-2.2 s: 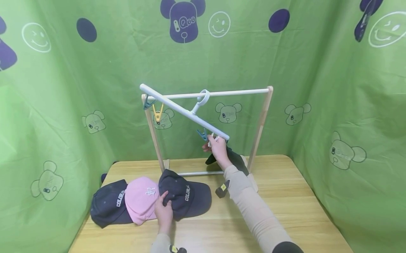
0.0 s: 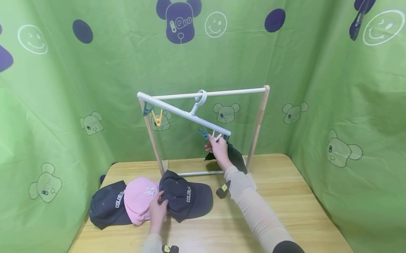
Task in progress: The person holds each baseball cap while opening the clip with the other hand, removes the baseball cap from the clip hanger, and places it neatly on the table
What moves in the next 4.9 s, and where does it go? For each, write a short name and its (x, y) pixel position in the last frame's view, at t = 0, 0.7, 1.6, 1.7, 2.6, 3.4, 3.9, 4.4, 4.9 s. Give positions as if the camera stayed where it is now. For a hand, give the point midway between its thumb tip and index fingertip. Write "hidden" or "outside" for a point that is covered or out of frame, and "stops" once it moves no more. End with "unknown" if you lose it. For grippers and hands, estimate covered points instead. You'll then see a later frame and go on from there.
dark green NY baseball cap: (233, 157) (233, 157) (233, 157) (233, 157) (233, 157) (233, 157) (224, 152) stops
left hand: (175, 194) (174, 190) (184, 179) (185, 178) (200, 168) (214, 165) (218, 165) (224, 165) (228, 164)
right hand: (218, 137) (221, 138) (225, 138) (226, 138) (241, 132) (237, 131) (236, 131) (240, 133) (243, 131)

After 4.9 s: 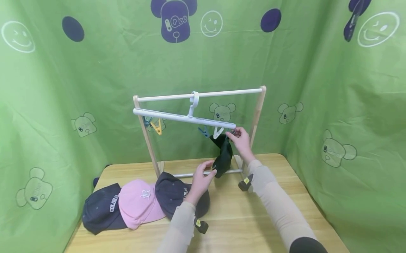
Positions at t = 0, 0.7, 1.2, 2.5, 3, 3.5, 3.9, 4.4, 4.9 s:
dark green NY baseball cap: (223, 156) (224, 158) (225, 159) (223, 167) (223, 171) (226, 172) stops
left hand: (225, 165) (230, 163) (236, 163) (230, 163) stops
right hand: (239, 132) (238, 134) (239, 135) (234, 138) (234, 140) stops

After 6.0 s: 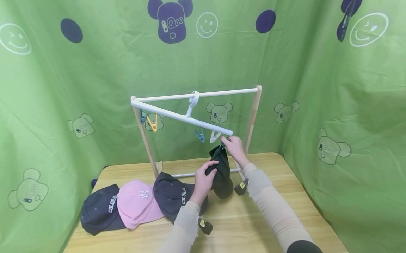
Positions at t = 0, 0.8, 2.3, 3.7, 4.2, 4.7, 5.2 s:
dark green NY baseball cap: (222, 171) (223, 172) (223, 171) (218, 178) (217, 179) (215, 179) (212, 180)
pale blue clip hanger: (187, 119) (188, 120) (190, 120) (193, 121) (197, 119) (199, 117) (200, 117)
left hand: (227, 164) (227, 164) (229, 164) (225, 165) (223, 166) (221, 166) (218, 167)
right hand: (234, 141) (236, 140) (238, 138) (242, 135) (246, 135) stops

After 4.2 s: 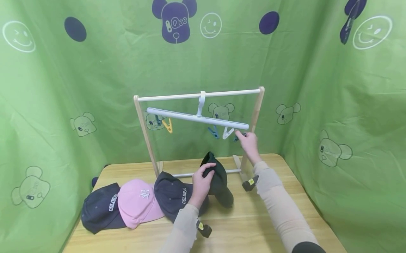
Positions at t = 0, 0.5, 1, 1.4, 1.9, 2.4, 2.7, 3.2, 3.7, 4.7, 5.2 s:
dark green NY baseball cap: (218, 179) (216, 179) (213, 180) (211, 181) (211, 182) (213, 183) (213, 185) (214, 187) (214, 188) stops
pale blue clip hanger: (199, 119) (201, 117) (202, 117) (202, 117) (201, 117) (202, 116) (203, 116) (203, 115) stops
left hand: (225, 166) (222, 166) (219, 167) (218, 169) (216, 172) (216, 176) (215, 178) (214, 181) (212, 182) (209, 187) (208, 191)

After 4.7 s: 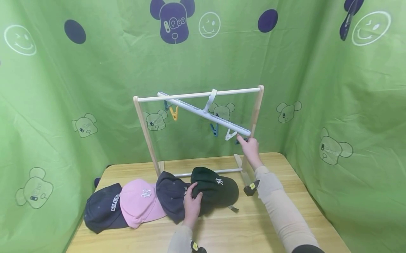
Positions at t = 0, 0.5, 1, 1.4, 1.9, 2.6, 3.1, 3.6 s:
left hand: (210, 186) (209, 190) (209, 193) (211, 193) (210, 192) (209, 192) (206, 191) (204, 193)

